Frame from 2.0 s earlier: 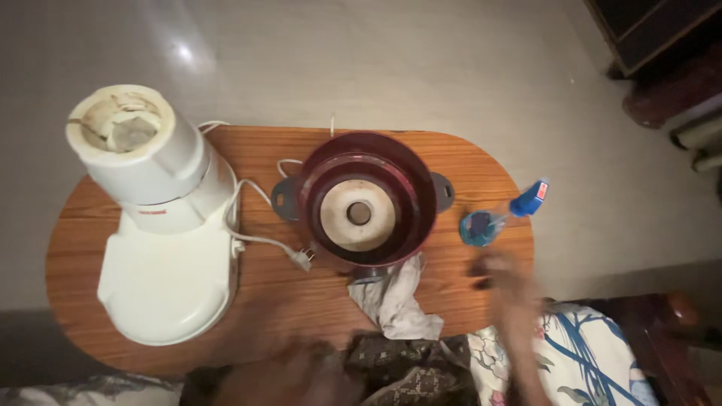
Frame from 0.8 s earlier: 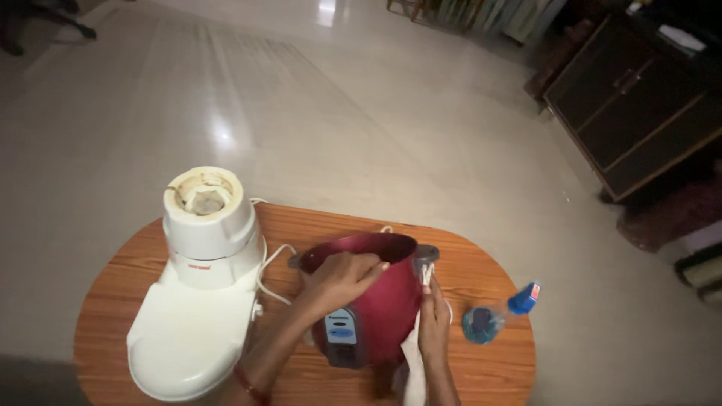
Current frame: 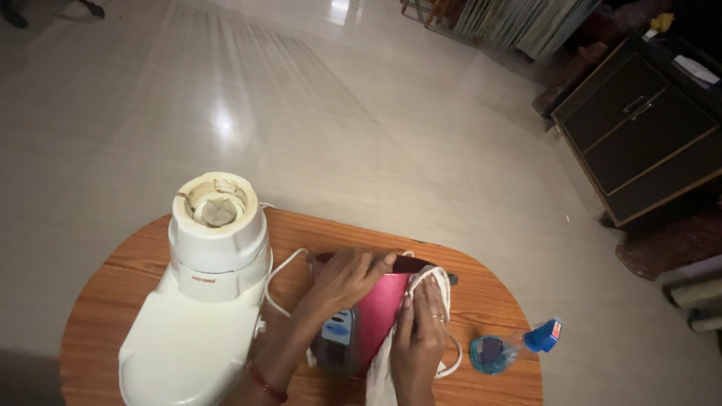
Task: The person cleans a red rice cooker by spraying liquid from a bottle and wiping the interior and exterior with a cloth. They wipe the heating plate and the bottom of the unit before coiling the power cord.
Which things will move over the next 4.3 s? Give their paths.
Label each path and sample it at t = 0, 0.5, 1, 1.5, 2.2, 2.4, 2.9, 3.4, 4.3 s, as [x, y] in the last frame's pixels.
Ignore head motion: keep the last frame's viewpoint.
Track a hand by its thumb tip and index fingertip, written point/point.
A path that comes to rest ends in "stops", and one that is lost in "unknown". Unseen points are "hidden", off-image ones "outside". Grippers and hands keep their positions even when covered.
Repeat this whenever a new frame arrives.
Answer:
red rice cooker: [376, 310] [371, 312] [388, 318] [379, 320] [365, 320] [361, 318] [361, 318] [381, 324] [391, 329]
white cloth: [395, 336] [450, 384] outside [483, 396] outside [431, 405] outside [469, 398] outside
blue spray bottle: [511, 347] [511, 347] [502, 359] [499, 349] [434, 366] [421, 356] [472, 373] [509, 353] [512, 350]
left hand: [392, 270]/[388, 253] [374, 270]/[382, 253] [398, 276]/[396, 269] [404, 263]/[387, 270] [405, 260]/[392, 265] [402, 260]/[388, 266] [395, 261]/[378, 258] [408, 279]/[412, 263] [408, 271]/[391, 272]
right hand: [403, 300]/[413, 280] [485, 332]/[506, 323] [511, 356]/[541, 339] [508, 336]/[535, 331] [437, 342]/[438, 319] [423, 329]/[418, 320] [482, 344]/[496, 315] [512, 336]/[537, 336] outside/[532, 397]

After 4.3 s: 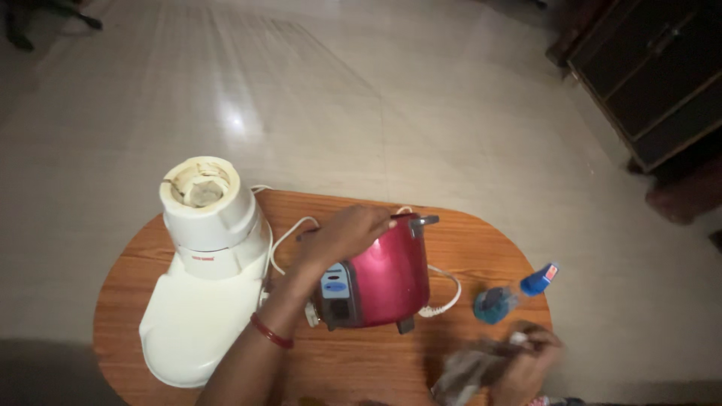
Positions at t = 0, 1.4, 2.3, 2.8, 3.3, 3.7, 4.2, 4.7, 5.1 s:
red rice cooker: [372, 273] [356, 268] [364, 267] [356, 265] [358, 266] [359, 267] [360, 258] [358, 255] [351, 267]
white cloth: [472, 370] [379, 307] [380, 303] [368, 301] [375, 310] [361, 318] [356, 321] [359, 324] [353, 326]
left hand: [393, 223]/[380, 228] [402, 247]/[383, 232] [361, 221]/[366, 205] [359, 221]/[361, 217] [376, 223]/[371, 218] [370, 225]/[365, 221] [363, 222]/[360, 222] [363, 219]/[362, 217] [377, 225]/[362, 230]
right hand: [526, 343]/[530, 334] [402, 250]/[405, 232] [397, 255]/[395, 236] [390, 234]/[390, 213] [400, 253]/[398, 230] [375, 267]/[369, 244] [365, 266]/[363, 250] [372, 281]/[364, 262] [377, 284]/[373, 263]

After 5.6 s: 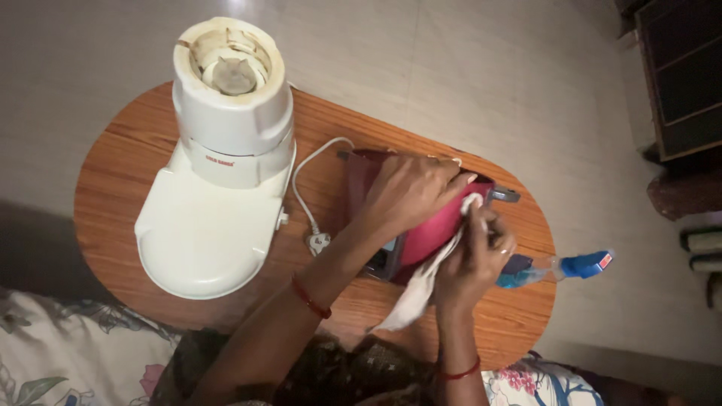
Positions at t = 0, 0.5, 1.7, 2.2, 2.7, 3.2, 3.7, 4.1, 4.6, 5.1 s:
white cloth: [423, 282] [425, 275] [424, 269] [427, 271] [409, 287] [400, 309] [422, 273] [394, 287] [391, 282] [437, 241]
left hand: [466, 176]/[442, 179] [477, 180]/[440, 182] [466, 175]/[442, 174] [468, 178]/[439, 180] [464, 184]/[437, 169] [497, 201]/[479, 190] [493, 179]/[467, 166] [484, 179]/[458, 165] [502, 183]/[459, 176] [509, 177]/[463, 177]
right hand: [461, 231]/[467, 205] [468, 212]/[473, 187] [471, 209]/[481, 181] [478, 210]/[489, 184] [445, 242]/[453, 219] [432, 259]/[433, 238] [481, 225]/[487, 192] [416, 258]/[416, 228] [427, 246]/[442, 217] [483, 200]/[487, 180]

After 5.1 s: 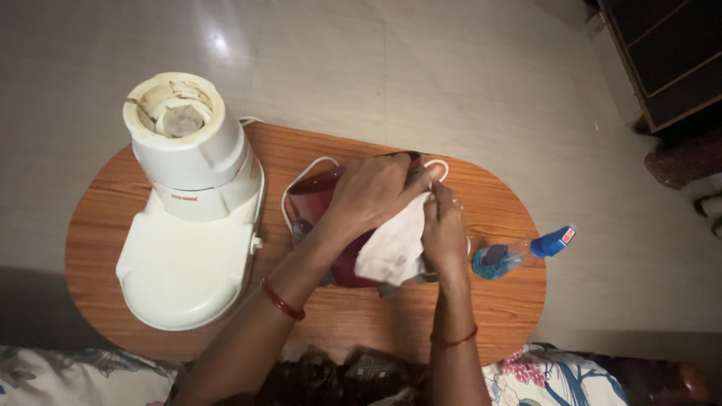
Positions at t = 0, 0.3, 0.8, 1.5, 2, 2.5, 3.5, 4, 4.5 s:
red rice cooker: [361, 220] [360, 221] [362, 220] [361, 222] [366, 232] [375, 232] [391, 227] [388, 235] [385, 238]
white cloth: [395, 245] [357, 272] [368, 257] [378, 266] [405, 346] [428, 364] hidden hidden [444, 285]
white rice cooker power cord: [468, 246] [468, 246] [468, 246] [468, 246] [468, 246] [445, 332] [473, 358] [457, 373] [429, 367]
left hand: [434, 174]/[402, 181] [423, 166]/[405, 182] [410, 171]/[403, 182] [442, 196]/[405, 194] [422, 214]/[385, 199] [412, 208]/[378, 191] [426, 191]/[387, 179] [418, 206]/[392, 189] [404, 182]/[391, 191]
right hand: [430, 200]/[431, 181] [379, 246]/[396, 211] [418, 216]/[430, 188] [426, 220]/[437, 194] [444, 300]/[440, 281] [417, 322]/[423, 316] [526, 382]/[527, 367] [529, 352]/[522, 342] [461, 240]/[465, 225]

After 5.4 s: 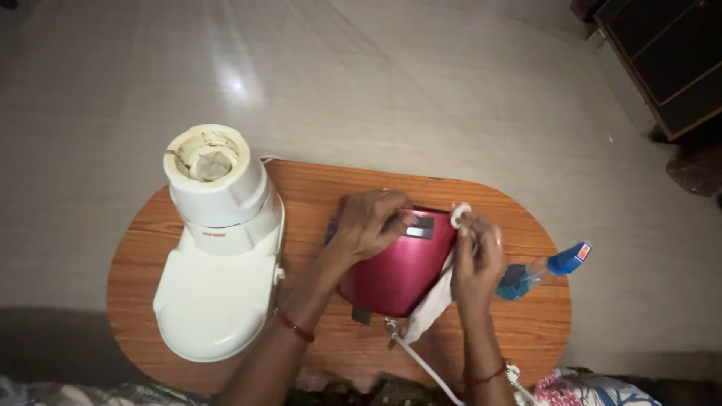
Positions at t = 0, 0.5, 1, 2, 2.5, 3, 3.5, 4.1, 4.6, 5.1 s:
red rice cooker: [395, 257] [389, 255] [394, 252] [400, 249] [403, 258] [410, 256] [410, 259] [398, 258] [390, 259] [388, 257]
white cloth: [434, 299] [426, 292] [425, 293] [429, 294] [437, 305] [424, 313] [438, 305] [423, 304] [419, 283] [430, 300]
left hand: [418, 218]/[405, 208] [430, 244]/[365, 194] [424, 240]/[380, 189] [383, 198]/[385, 175] [421, 195]/[418, 209] [418, 199]/[422, 196] [449, 227]/[431, 221] [421, 215]/[407, 212] [377, 216]/[371, 216] [352, 218]/[349, 217]
right hand: [459, 229]/[456, 219] [454, 208]/[448, 198] [456, 212]/[451, 203] [456, 217]/[455, 205] [449, 246]/[447, 232] [438, 253]/[437, 244] [412, 285]/[409, 267] [441, 275]/[446, 250] [379, 265]/[403, 227] [441, 232]/[431, 213]

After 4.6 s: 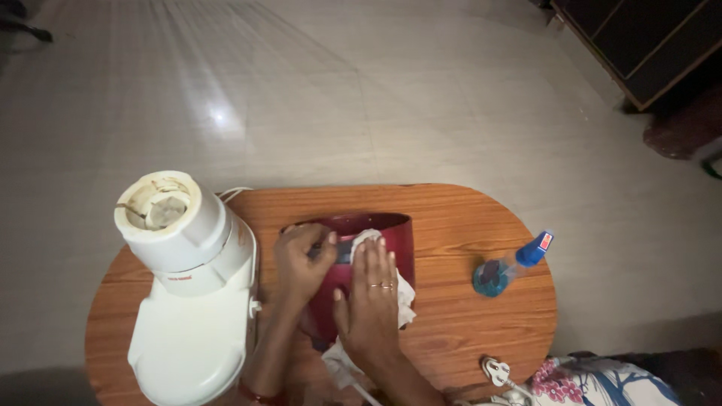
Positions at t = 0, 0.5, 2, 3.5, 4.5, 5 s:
red rice cooker: [353, 279] [350, 276] [386, 276] [382, 274] [374, 274] [372, 288]
white cloth: [384, 299] [407, 312] [473, 303] [427, 287] [422, 278] [429, 305]
left hand: [334, 237]/[330, 237] [308, 242]/[308, 240] [429, 367]/[403, 335] [340, 227]/[326, 203] [326, 238]/[311, 216] [325, 251]/[309, 239]
right hand: [342, 286]/[362, 244] [409, 241]/[400, 222] [463, 243]/[452, 237] [460, 258]/[437, 222] [440, 248]/[429, 218] [465, 277]/[453, 250]

